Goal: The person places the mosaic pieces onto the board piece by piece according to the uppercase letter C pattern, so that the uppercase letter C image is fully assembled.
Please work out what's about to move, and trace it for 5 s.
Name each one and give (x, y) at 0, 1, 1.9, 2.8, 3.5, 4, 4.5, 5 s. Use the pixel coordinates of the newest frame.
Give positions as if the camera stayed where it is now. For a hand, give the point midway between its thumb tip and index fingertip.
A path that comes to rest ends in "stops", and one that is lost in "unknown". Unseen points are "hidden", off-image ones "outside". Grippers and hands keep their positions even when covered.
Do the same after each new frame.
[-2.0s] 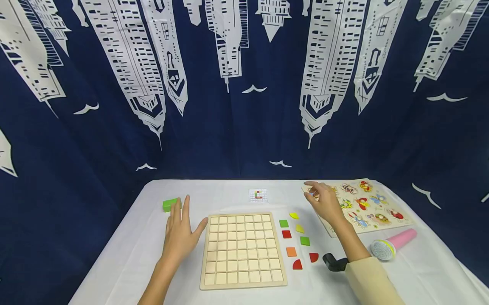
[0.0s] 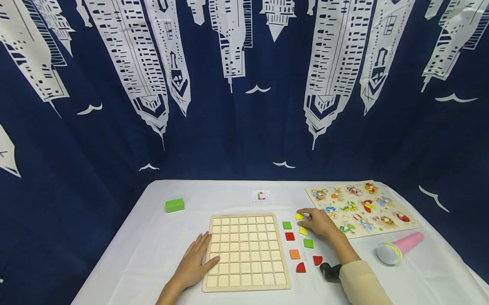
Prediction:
yellow quarter-circle tile: (300, 217) (300, 217) (270, 212) (252, 226) stops
right hand: (303, 218) (305, 218) (274, 213) (256, 227) (258, 222) (286, 225) (296, 237) (294, 236)

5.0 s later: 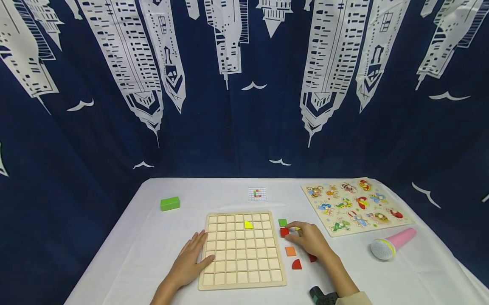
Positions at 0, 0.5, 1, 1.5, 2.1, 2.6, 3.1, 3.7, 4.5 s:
red square tile: (284, 232) (254, 212) (239, 223) stops
right hand: (290, 233) (261, 214) (244, 222) (245, 225) (251, 225) (284, 222) (305, 228) (301, 227) (306, 226)

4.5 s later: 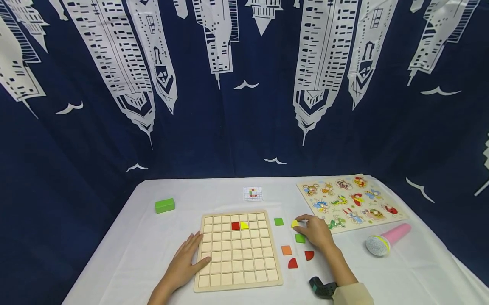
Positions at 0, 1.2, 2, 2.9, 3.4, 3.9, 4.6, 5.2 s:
yellow quarter-circle tile: (295, 224) (246, 215) (226, 226) stops
green square tile: (279, 221) (279, 221) (279, 221) (279, 221) (279, 221) (279, 222) (250, 213) (226, 231)
right hand: (301, 225) (251, 216) (231, 226) (238, 219) (275, 211) (285, 222) (256, 214) (231, 232)

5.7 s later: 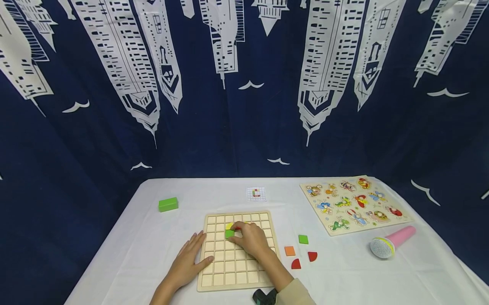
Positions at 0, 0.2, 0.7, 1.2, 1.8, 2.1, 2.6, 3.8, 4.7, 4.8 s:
green square tile: (303, 239) (303, 239) (303, 239) (303, 239) (303, 239) (303, 238) (283, 231) (231, 243) stops
right hand: (235, 235) (235, 234) (235, 235) (260, 226) (308, 237) (309, 240) (290, 233) (237, 243) (241, 243) (246, 243)

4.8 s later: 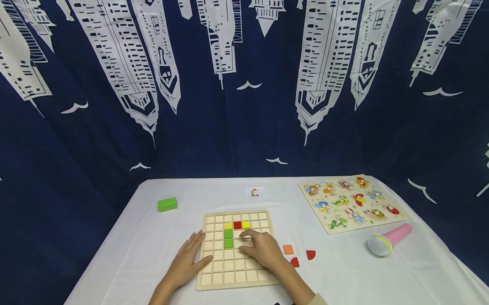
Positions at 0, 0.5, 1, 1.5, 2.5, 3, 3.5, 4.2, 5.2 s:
red quarter-circle tile: (311, 254) (311, 254) (310, 253) (310, 252) (309, 253) (309, 253) (309, 252) (309, 252) (286, 236)
right hand: (245, 242) (289, 243) (317, 252) (315, 251) (316, 255) (315, 254) (315, 253) (315, 252) (293, 239)

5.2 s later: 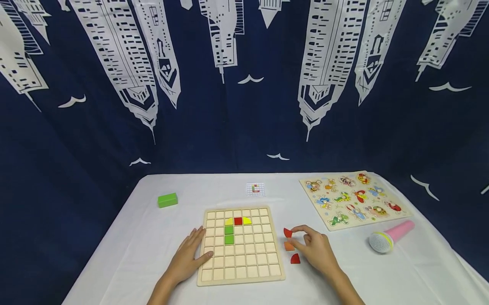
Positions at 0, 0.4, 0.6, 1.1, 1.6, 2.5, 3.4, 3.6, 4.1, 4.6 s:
red quarter-circle tile: (287, 233) (245, 235) (229, 243) (229, 248) stops
orange square tile: (289, 246) (289, 246) (289, 246) (289, 246) (289, 246) (289, 246) (260, 241) (246, 247) (239, 248) (240, 249)
right hand: (294, 236) (252, 238) (237, 244) (236, 249) (238, 248) (296, 243) (267, 242) (253, 246) (246, 248) (260, 247)

